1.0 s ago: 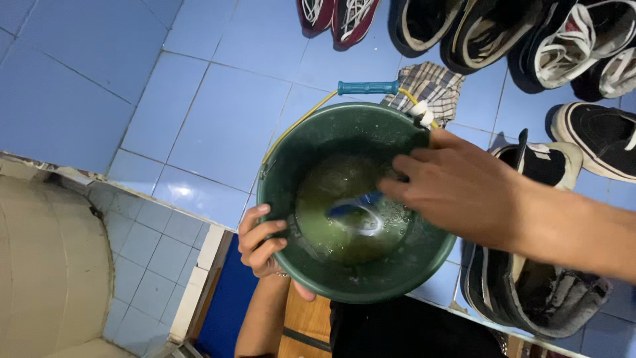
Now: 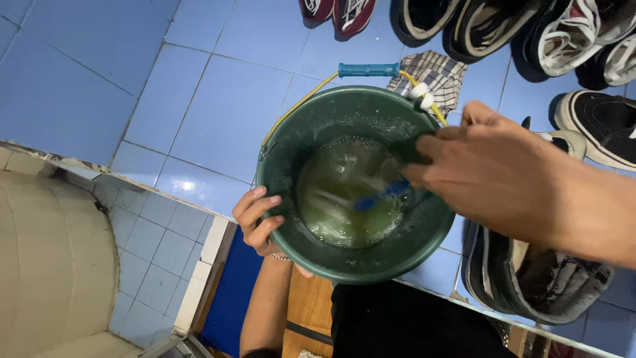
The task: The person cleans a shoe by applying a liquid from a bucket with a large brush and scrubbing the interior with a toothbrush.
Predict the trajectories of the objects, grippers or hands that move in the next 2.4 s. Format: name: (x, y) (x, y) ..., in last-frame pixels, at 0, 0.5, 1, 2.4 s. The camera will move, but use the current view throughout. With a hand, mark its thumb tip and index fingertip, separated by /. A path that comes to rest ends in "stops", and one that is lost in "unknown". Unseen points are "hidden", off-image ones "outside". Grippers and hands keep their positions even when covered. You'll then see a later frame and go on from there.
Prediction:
blue toothbrush: (390, 191) (404, 195) (407, 176) (591, 190)
black high-top sneaker without laces: (532, 249) (532, 249) (532, 249) (520, 223)
left hand: (308, 284)/(280, 228) (305, 284)/(279, 225) outside/(428, 356) (562, 142)/(557, 136)
right hand: (462, 180)/(411, 166) (473, 179)/(421, 158) (478, 190)/(457, 198) (628, 232)/(618, 199)

